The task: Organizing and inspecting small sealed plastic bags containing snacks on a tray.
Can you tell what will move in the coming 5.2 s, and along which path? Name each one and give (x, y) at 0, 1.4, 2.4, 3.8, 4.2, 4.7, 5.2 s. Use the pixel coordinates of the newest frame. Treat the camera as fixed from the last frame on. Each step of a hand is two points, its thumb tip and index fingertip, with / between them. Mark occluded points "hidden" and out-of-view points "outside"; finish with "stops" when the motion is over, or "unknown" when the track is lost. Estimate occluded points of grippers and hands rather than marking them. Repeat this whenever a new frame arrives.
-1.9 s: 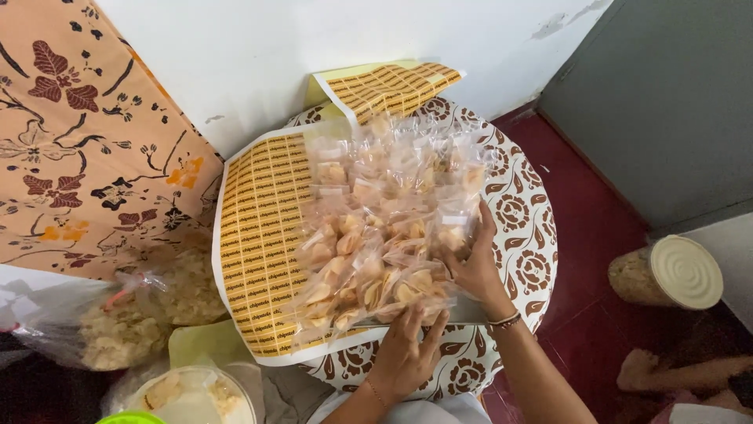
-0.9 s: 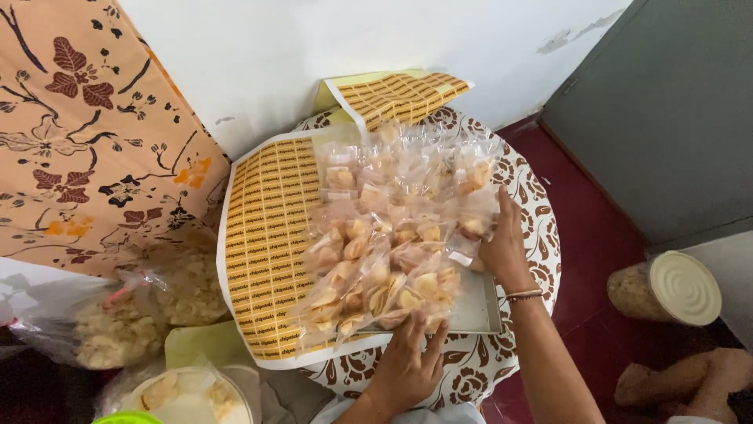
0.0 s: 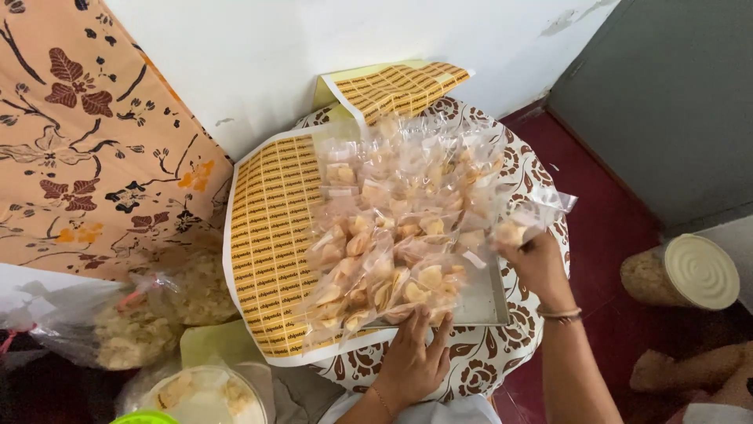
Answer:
clear bag of yellow chips: (520, 227) (480, 166) (471, 166) stops
clear snack bag with white label: (471, 244) (471, 244) (489, 287) (482, 275) (473, 245) (476, 247) (477, 238)
small clear bag of pale chips: (438, 314) (438, 314) (438, 314) (438, 314) (438, 314) (434, 318) (490, 326)
left hand: (451, 348)/(451, 319) (439, 349)/(443, 317) (443, 350)/(446, 319) (441, 349)/(445, 321) (441, 349)/(445, 320) (440, 355)/(444, 325) (476, 358)/(490, 342)
right hand: (495, 247)/(506, 247) (497, 151)/(503, 154) (509, 283)/(508, 278) (465, 249)/(500, 238) (470, 231)/(503, 215) (476, 270)/(499, 222) (478, 265)/(507, 230)

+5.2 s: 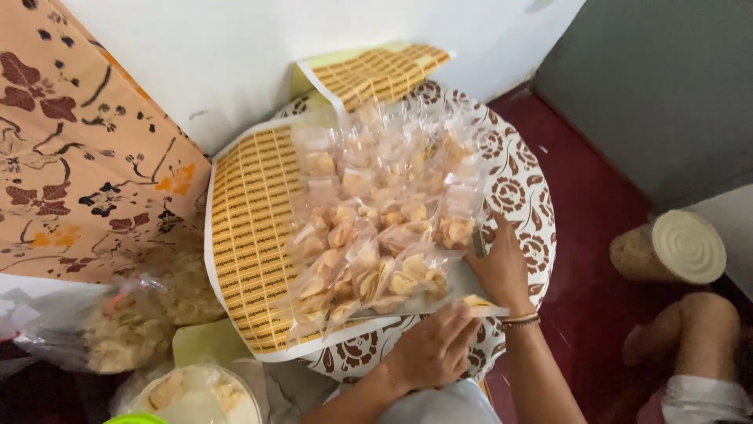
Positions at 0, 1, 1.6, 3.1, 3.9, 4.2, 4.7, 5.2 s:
small clear bag of pale chips: (473, 305) (470, 237) (465, 242) (466, 223) (462, 241) (463, 233) (463, 226) (466, 221)
left hand: (464, 338)/(476, 321) (460, 266)/(474, 249) (491, 298)/(474, 273) (487, 323)/(464, 284) (484, 325)/(470, 269) (490, 313)/(468, 265) (493, 300)/(474, 254) (479, 288)/(468, 313)
right hand: (465, 245)/(493, 209) (487, 258)/(480, 234) (474, 260)/(476, 235) (470, 253)/(485, 251) (473, 268)/(478, 237) (466, 262)/(469, 253) (487, 251)/(514, 244) (418, 256)/(423, 232)

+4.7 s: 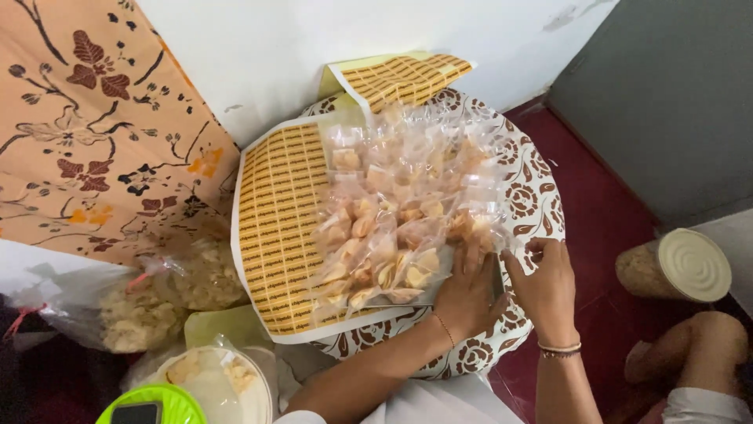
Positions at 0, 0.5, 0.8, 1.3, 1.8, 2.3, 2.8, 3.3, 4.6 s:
small sealed bag of chips: (425, 261) (425, 261) (446, 256) (497, 253) (521, 270) (507, 265) (496, 262) (490, 257) hidden
left hand: (506, 300)/(489, 256) (493, 287)/(482, 311) (509, 294)/(487, 286) (512, 300)/(484, 271) (507, 294)/(486, 271) (509, 305)/(484, 270) (514, 311)/(497, 291) (499, 299)/(491, 279) (495, 303)/(484, 280)
right hand: (502, 253)/(528, 248) (436, 254)/(442, 231) (462, 252)/(462, 225) (534, 244)/(533, 242) (551, 266)/(561, 265) (512, 265)/(529, 247) (499, 255)/(517, 238) (493, 258)/(505, 252) (429, 243)/(428, 223)

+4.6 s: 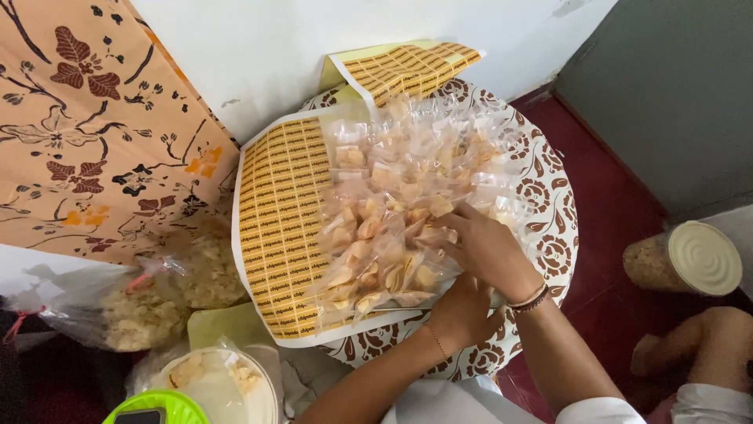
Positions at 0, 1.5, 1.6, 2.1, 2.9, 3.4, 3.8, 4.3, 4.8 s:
bunch of clear bags of orange chips: (437, 236) (527, 276) (527, 277) (516, 285) (501, 279) (499, 269) (500, 274) (503, 279) (494, 279)
left hand: (504, 307)/(492, 281) (498, 307)/(491, 284) (499, 308)/(489, 290) (507, 322)/(475, 243) (508, 295)/(491, 257) (484, 272)/(468, 245) (480, 278)/(470, 257) (486, 277)/(475, 253) (483, 282)/(475, 252)
right hand: (435, 245)/(435, 224) (575, 270)/(570, 264) (570, 272)/(566, 263) (549, 269)/(547, 267) (527, 275)/(521, 254) (551, 284)/(537, 268) (549, 290)/(549, 282) (546, 286)/(535, 276) (520, 278)/(507, 284)

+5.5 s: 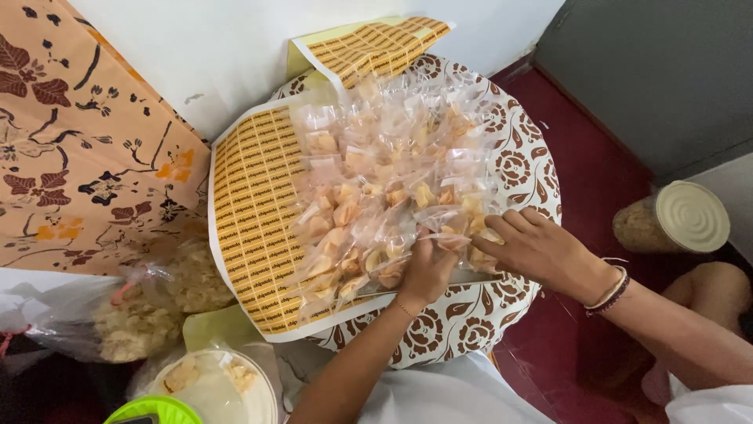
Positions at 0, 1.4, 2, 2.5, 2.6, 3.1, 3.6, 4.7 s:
bunch of clear bags of orange chips: (467, 244) (473, 230) (471, 223) (476, 230) stops
left hand: (458, 256)/(448, 223) (465, 254)/(460, 210) (475, 246)/(464, 219) (476, 270)/(467, 251) (483, 277)/(471, 256) (502, 261)/(475, 238) (505, 260)/(469, 229) (495, 259)/(442, 209)
right hand: (498, 264)/(478, 241) (488, 261)/(491, 201) (492, 249)/(487, 205) (487, 263)/(491, 189) (488, 265)/(488, 189) (501, 257)/(512, 184) (501, 263)/(501, 195) (542, 253)/(560, 171)

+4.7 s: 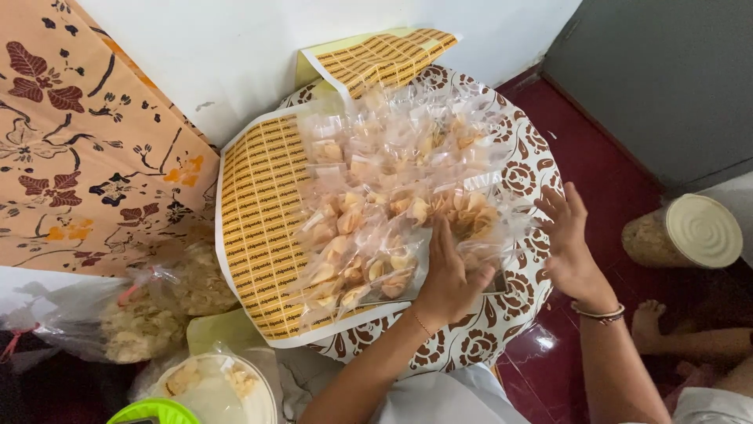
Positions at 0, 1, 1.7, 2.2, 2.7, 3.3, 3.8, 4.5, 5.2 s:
bunch of clear bags of orange chips: (482, 244) (489, 236) (489, 246) (491, 250) (497, 249) (499, 252) (494, 271) stops
clear snack bag with yellow label: (419, 210) (419, 210) (419, 210) (419, 210) (419, 210) (419, 210) (436, 228) (447, 213) (425, 207)
left hand: (497, 271)/(445, 219) (475, 256)/(436, 218) (452, 230)/(438, 198) (455, 221)/(454, 194) (449, 224)/(440, 190) (462, 254)/(447, 214) (488, 288)/(482, 265) (504, 304)/(464, 253) (414, 336)/(423, 325)
right hand: (544, 266)/(564, 184) (582, 235)/(538, 199) (561, 213)/(503, 183) (557, 218)/(508, 184) (578, 225)/(525, 189) (564, 198)/(568, 182) (465, 217)/(437, 216) (450, 192)/(455, 193) (445, 216)/(430, 191)

